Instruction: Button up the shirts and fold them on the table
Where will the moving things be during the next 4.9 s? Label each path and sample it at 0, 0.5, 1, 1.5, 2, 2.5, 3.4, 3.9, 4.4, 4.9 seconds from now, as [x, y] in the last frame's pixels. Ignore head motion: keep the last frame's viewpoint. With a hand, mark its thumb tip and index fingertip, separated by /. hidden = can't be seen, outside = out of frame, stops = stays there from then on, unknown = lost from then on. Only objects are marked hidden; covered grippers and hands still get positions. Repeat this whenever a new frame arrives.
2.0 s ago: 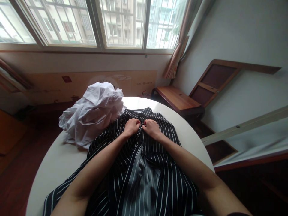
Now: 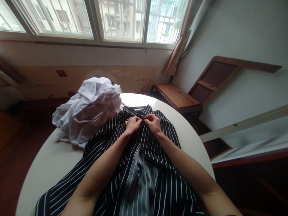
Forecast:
black shirt with white stripes: [140, 161] [141, 161] [140, 160] [140, 160] [140, 161] [139, 167] [139, 174] [139, 171] [138, 169] [138, 169]
left hand: [141, 120]/[141, 121] [141, 119]/[141, 121] [141, 119]/[143, 120] [142, 118]/[142, 119] [138, 117]/[139, 115] [141, 142]/[139, 128] [142, 151]/[138, 148] [143, 137]/[143, 136] stops
right hand: [145, 119]/[145, 118] [145, 119]/[144, 118] [144, 120]/[145, 118] [144, 120]/[144, 119] [145, 118]/[147, 117] [146, 148]/[144, 133] [147, 137]/[146, 138] [149, 138]/[148, 134] [148, 136]/[146, 131] [148, 135]/[145, 131]

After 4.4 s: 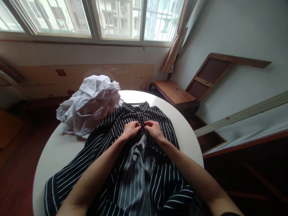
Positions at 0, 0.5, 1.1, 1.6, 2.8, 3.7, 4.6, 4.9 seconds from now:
left hand: [140, 127]/[140, 128] [140, 127]/[140, 128] [140, 127]/[140, 128] [142, 124]/[143, 127] [136, 124]/[135, 118] [138, 130]/[132, 129] outside/[160, 178] [137, 198]/[145, 185]
right hand: [145, 127]/[143, 124] [145, 127]/[142, 123] [143, 125]/[143, 124] [142, 127]/[142, 124] [153, 121]/[153, 116] [153, 138]/[148, 129] [193, 152]/[192, 155] [178, 208]/[168, 198]

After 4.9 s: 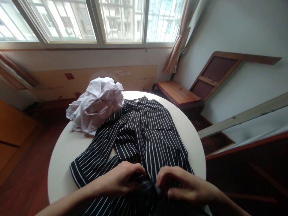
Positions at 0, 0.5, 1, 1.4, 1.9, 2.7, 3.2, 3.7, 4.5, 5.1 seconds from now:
left hand: [138, 187]/[145, 176] [162, 201]/[171, 186] [138, 142]/[138, 127] [138, 132]/[136, 126] [141, 125]/[140, 126] [139, 124]/[139, 126] stops
right hand: [174, 194]/[166, 187] [152, 134]/[151, 126] [150, 126]/[149, 118] [148, 122]/[149, 119] [143, 125]/[144, 125] [143, 126]/[144, 126] [145, 121]/[145, 122] [144, 122]/[143, 122] stops

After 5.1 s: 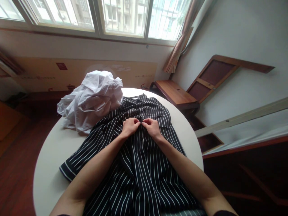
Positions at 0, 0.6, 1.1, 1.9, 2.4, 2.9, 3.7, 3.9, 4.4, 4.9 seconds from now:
black shirt with white stripes: [138, 146] [138, 146] [138, 147] [138, 147] [138, 146] [138, 146] [139, 143] [139, 139] stops
left hand: [139, 123]/[139, 124] [140, 123]/[140, 124] [140, 122]/[140, 124] [139, 123]/[141, 124] [142, 121]/[142, 123] [140, 122]/[142, 122] [141, 121]/[138, 113] [141, 119]/[139, 111] [145, 141]/[142, 126] [139, 145]/[143, 132]
right hand: [143, 122]/[142, 122] [143, 124]/[141, 122] [144, 121]/[142, 120] [143, 123]/[143, 122] [143, 123]/[144, 120] [143, 122]/[149, 120] [148, 116]/[151, 110] [148, 113]/[151, 107] [149, 110]/[150, 106] [147, 144]/[145, 133]

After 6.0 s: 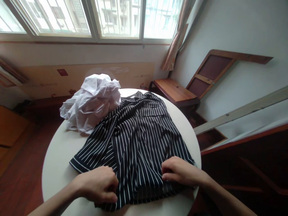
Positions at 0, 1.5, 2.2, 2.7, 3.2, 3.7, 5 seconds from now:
left hand: [115, 199]/[109, 199] [140, 126]/[140, 128] [140, 125]/[141, 127] [140, 126]/[141, 129] [141, 124]/[142, 126] [140, 124]/[142, 126] [149, 144]/[145, 140]
right hand: [163, 176]/[165, 177] [143, 127]/[143, 126] [144, 126]/[141, 126] [143, 127]/[142, 126] [143, 127]/[142, 127] [143, 124]/[143, 125] [151, 121]/[150, 117]

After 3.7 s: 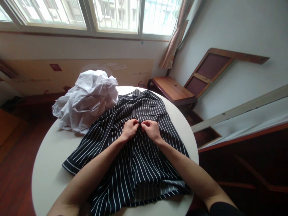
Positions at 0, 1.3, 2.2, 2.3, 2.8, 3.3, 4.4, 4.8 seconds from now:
left hand: [138, 124]/[140, 125] [147, 145]/[143, 140] [137, 176]/[133, 172] [142, 194]/[139, 175] [143, 194]/[145, 171] [145, 169]/[136, 166] [138, 132]/[136, 134] [139, 135]/[137, 129]
right hand: [141, 124]/[141, 124] [149, 120]/[148, 117] [162, 163]/[163, 159] [158, 166]/[156, 153] [166, 144]/[164, 150] [152, 164]/[154, 163] [145, 132]/[145, 134] [147, 132]/[146, 129]

